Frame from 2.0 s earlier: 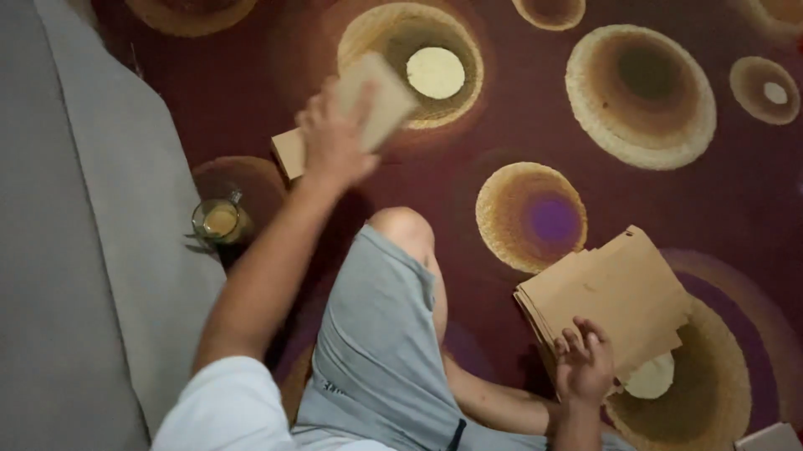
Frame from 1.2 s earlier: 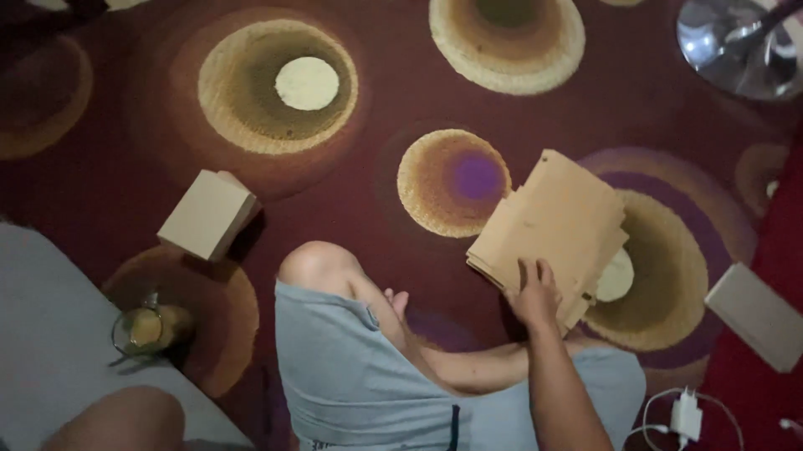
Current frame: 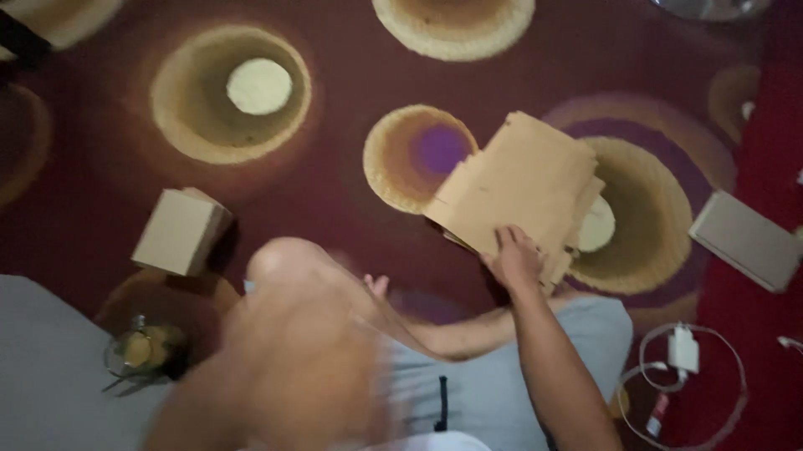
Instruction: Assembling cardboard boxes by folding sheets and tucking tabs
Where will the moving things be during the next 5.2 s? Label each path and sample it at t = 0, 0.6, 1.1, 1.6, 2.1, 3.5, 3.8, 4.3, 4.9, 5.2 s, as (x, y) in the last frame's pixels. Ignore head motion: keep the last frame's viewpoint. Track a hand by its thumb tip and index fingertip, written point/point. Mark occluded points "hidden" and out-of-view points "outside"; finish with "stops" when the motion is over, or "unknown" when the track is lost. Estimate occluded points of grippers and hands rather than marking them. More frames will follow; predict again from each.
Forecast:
die-cut cardboard box sheet: (512, 194) (513, 189) (467, 190) (454, 150) (436, 213) (440, 191) (439, 191) (422, 209) (437, 209) (440, 205)
left hand: (745, 183)/(727, 15) (450, 211)/(424, 200) (422, 204)/(410, 191) (441, 223)/(455, 207) (487, 274)/(475, 271) (468, 256)/(465, 247) (468, 255)/(468, 248) (471, 249)/(467, 245) (468, 259)/(473, 253) (465, 254)/(470, 247)
right hand: (486, 263)/(501, 233) (494, 242)/(494, 235) (455, 261)/(458, 248) (495, 243)/(488, 233) (490, 244)/(487, 233) (473, 253)/(479, 233) (472, 253)/(477, 233) (473, 251)/(474, 247) (465, 260)/(471, 260) (471, 257)/(479, 256)

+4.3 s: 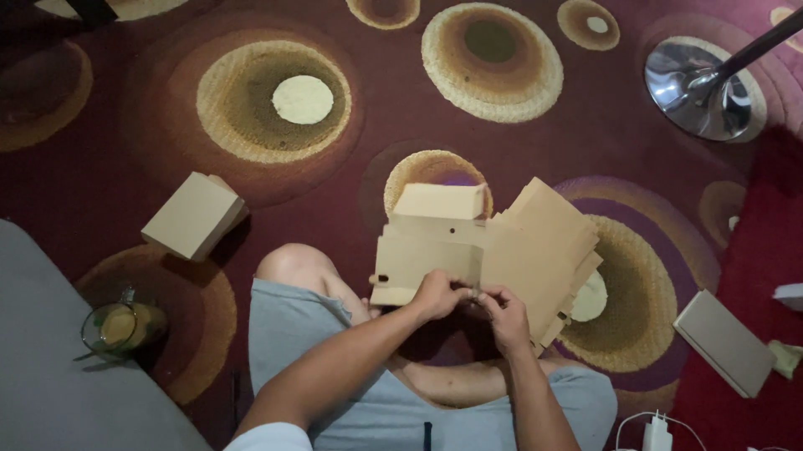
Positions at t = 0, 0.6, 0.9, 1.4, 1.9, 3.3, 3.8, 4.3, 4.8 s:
die-cut cardboard box sheet: (433, 244) (447, 247) (450, 244) (518, 239) (495, 243) stops
left hand: (476, 291)/(472, 287) (470, 301)/(475, 296) (469, 295)/(474, 290) (461, 256)/(461, 255) (462, 274)/(465, 270) (474, 287)/(472, 285) stops
right hand: (477, 294)/(477, 290) (466, 301)/(471, 303) (471, 300)/(479, 301) (537, 293)/(549, 288) (469, 299)/(468, 294) (476, 292)/(479, 295) (478, 294)/(480, 287) (480, 294)/(485, 287) (478, 297)/(484, 293)

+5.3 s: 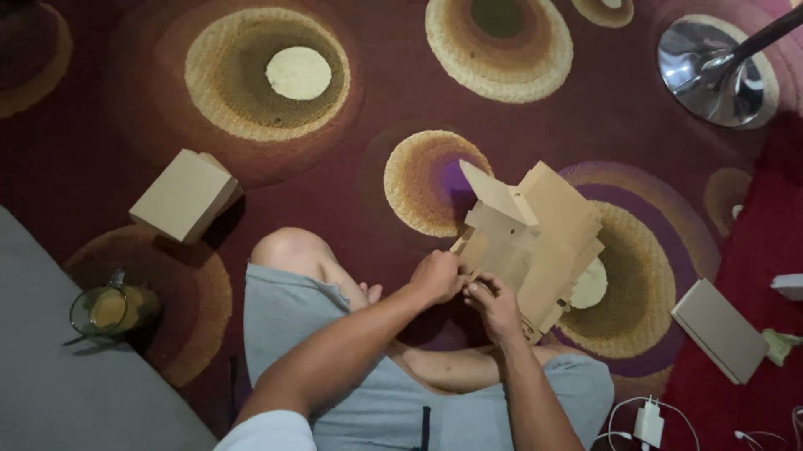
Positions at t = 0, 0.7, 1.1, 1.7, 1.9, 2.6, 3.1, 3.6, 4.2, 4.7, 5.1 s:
die-cut cardboard box sheet: (498, 231) (492, 233) (494, 236) (496, 232) (495, 232) (478, 218) (500, 227) (475, 241) (441, 238) (437, 223) (433, 218)
left hand: (466, 279)/(463, 279) (465, 285)/(452, 280) (464, 286)/(452, 284) (473, 284)/(467, 283) (470, 282)/(466, 284) (455, 269)/(441, 267) (464, 246)/(455, 242) (471, 247)/(467, 214) (488, 266)/(485, 249) (489, 248)/(461, 250) (460, 233)/(464, 226)
right hand: (470, 286)/(476, 276) (463, 296)/(468, 281) (465, 292)/(469, 281) (472, 292)/(477, 282) (468, 293)/(474, 283) (447, 276)/(449, 259) (531, 265)/(536, 255) (481, 293)/(501, 245) (447, 308)/(473, 257) (445, 298)/(450, 279) (460, 292)/(460, 261)

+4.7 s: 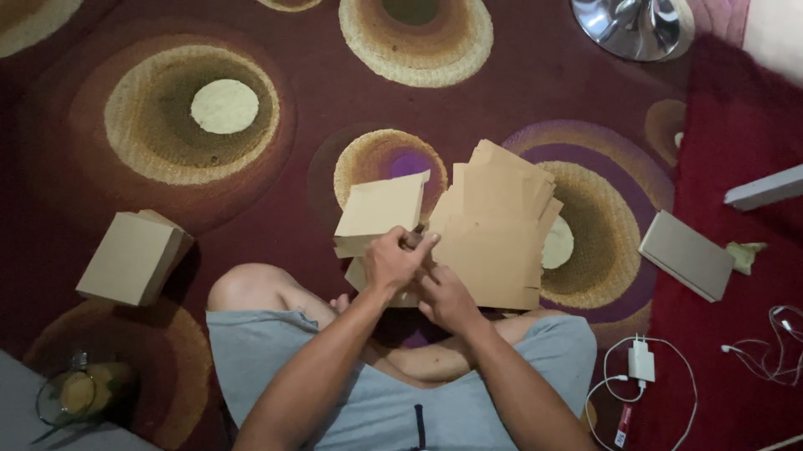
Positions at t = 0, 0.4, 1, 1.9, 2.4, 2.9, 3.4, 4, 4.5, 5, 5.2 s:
die-cut cardboard box sheet: (383, 225) (377, 222) (401, 229) (399, 250) (397, 239) (404, 237) (420, 232) (460, 219) (456, 215) (482, 271) (481, 270)
left hand: (435, 239)/(410, 247) (406, 231)/(408, 222) (428, 255)/(429, 251) (433, 264)/(433, 269) (430, 259)/(434, 254) (429, 265)/(434, 264) (431, 272)/(448, 272) (414, 234)/(394, 207) (403, 234)/(401, 218) (452, 274)/(461, 255) (454, 276)/(463, 260)
right hand: (410, 296)/(411, 277) (423, 286)/(413, 257) (446, 261)/(444, 259) (441, 262)/(441, 262) (447, 263)/(442, 258) (435, 268)/(438, 257) (447, 258)/(449, 253) (476, 250)/(482, 251) (488, 243)/(500, 242) (479, 241)/(475, 252) (484, 253)/(488, 243)

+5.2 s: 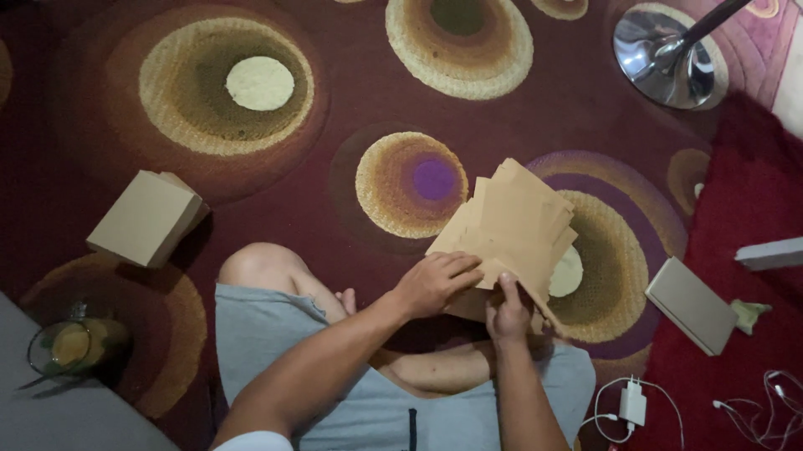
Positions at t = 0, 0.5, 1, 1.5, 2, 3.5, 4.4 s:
die-cut cardboard box sheet: (499, 286) (501, 282) (503, 288) (504, 285) (501, 289) (494, 277) (478, 262)
left hand: (473, 287)/(483, 273) (469, 273)/(467, 262) (463, 271)/(467, 267) (462, 269)/(467, 261) (465, 270)/(466, 265) (466, 281)/(475, 271) (429, 242)/(438, 234)
right hand: (504, 269)/(509, 261) (488, 269)/(487, 274) (473, 287)/(470, 258) (473, 283)/(475, 264) (470, 285)/(463, 269) (470, 292)/(461, 286) (536, 262)/(549, 258)

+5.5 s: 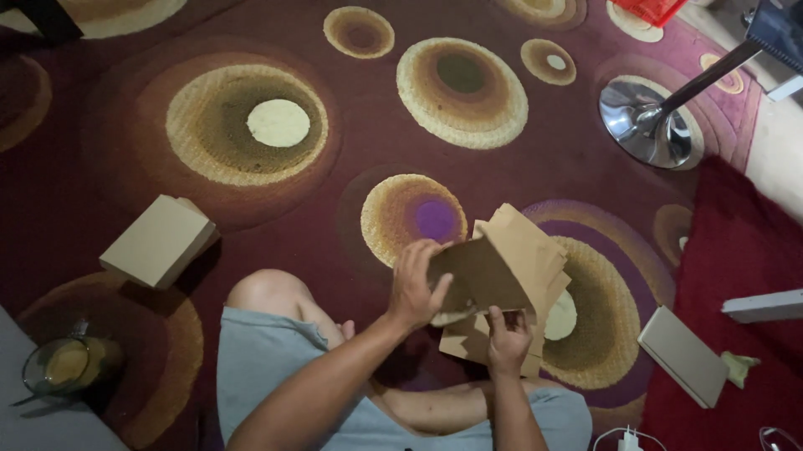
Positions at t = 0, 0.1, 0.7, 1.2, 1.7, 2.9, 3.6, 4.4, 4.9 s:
die-cut cardboard box sheet: (479, 278) (478, 271) (435, 273) (437, 272) (440, 275) (436, 278) (446, 273) (435, 269) (438, 274)
left hand: (449, 272)/(438, 247) (463, 286)/(459, 279) (470, 310)/(467, 288) (458, 297)/(459, 291) (467, 305)/(467, 304) (471, 314)/(472, 317) (467, 293)/(467, 290) (471, 304)/(470, 304) (470, 309)/(472, 313)
right hand: (495, 309)/(504, 296) (486, 308)/(494, 298) (470, 317)/(474, 305) (470, 314)/(469, 308) (470, 318)/(471, 317) (481, 319)/(478, 322) (477, 310)/(478, 309) (474, 314)/(472, 310) (474, 314)/(481, 301)

